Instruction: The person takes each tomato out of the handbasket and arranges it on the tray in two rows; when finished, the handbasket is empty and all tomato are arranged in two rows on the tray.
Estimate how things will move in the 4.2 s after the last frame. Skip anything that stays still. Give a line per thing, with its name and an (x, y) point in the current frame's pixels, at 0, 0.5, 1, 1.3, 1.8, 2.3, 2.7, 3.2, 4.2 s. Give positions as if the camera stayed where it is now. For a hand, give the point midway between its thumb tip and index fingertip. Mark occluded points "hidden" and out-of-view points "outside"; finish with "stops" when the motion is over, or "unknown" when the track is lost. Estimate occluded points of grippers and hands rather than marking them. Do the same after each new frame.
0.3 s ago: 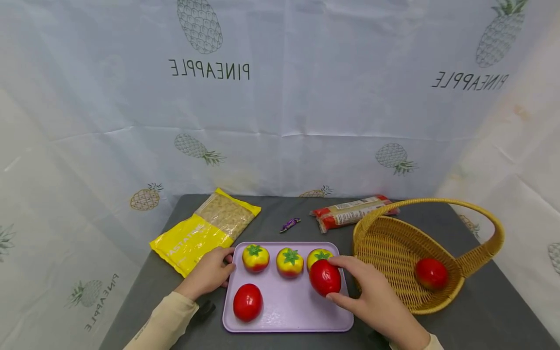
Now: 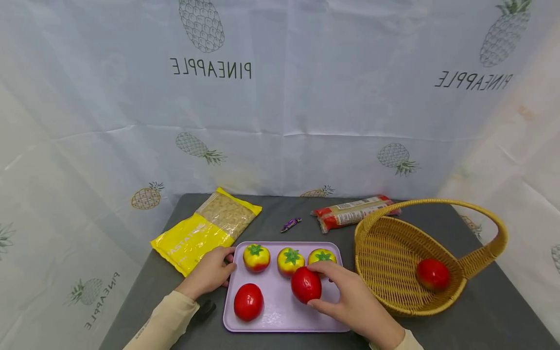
red tomato: (306, 286) (295, 298) stops
right hand: (308, 291) (295, 303) (292, 307) (292, 307) (293, 306) (302, 302) (334, 304) (393, 281) (423, 272)

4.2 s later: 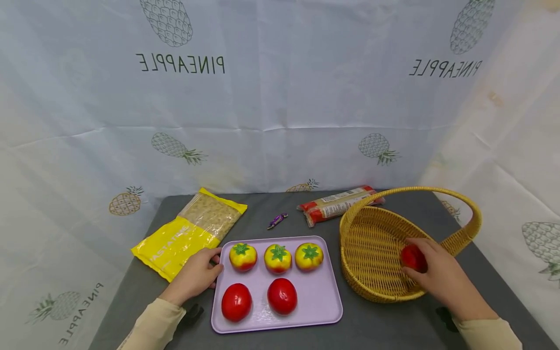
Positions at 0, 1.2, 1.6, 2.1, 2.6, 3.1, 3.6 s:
red tomato: (416, 259) (413, 258) (404, 256) (370, 260) (330, 280) (321, 289) (318, 292)
right hand: (407, 259) (408, 261) (398, 258) (366, 266) (327, 290) (316, 299) (311, 303)

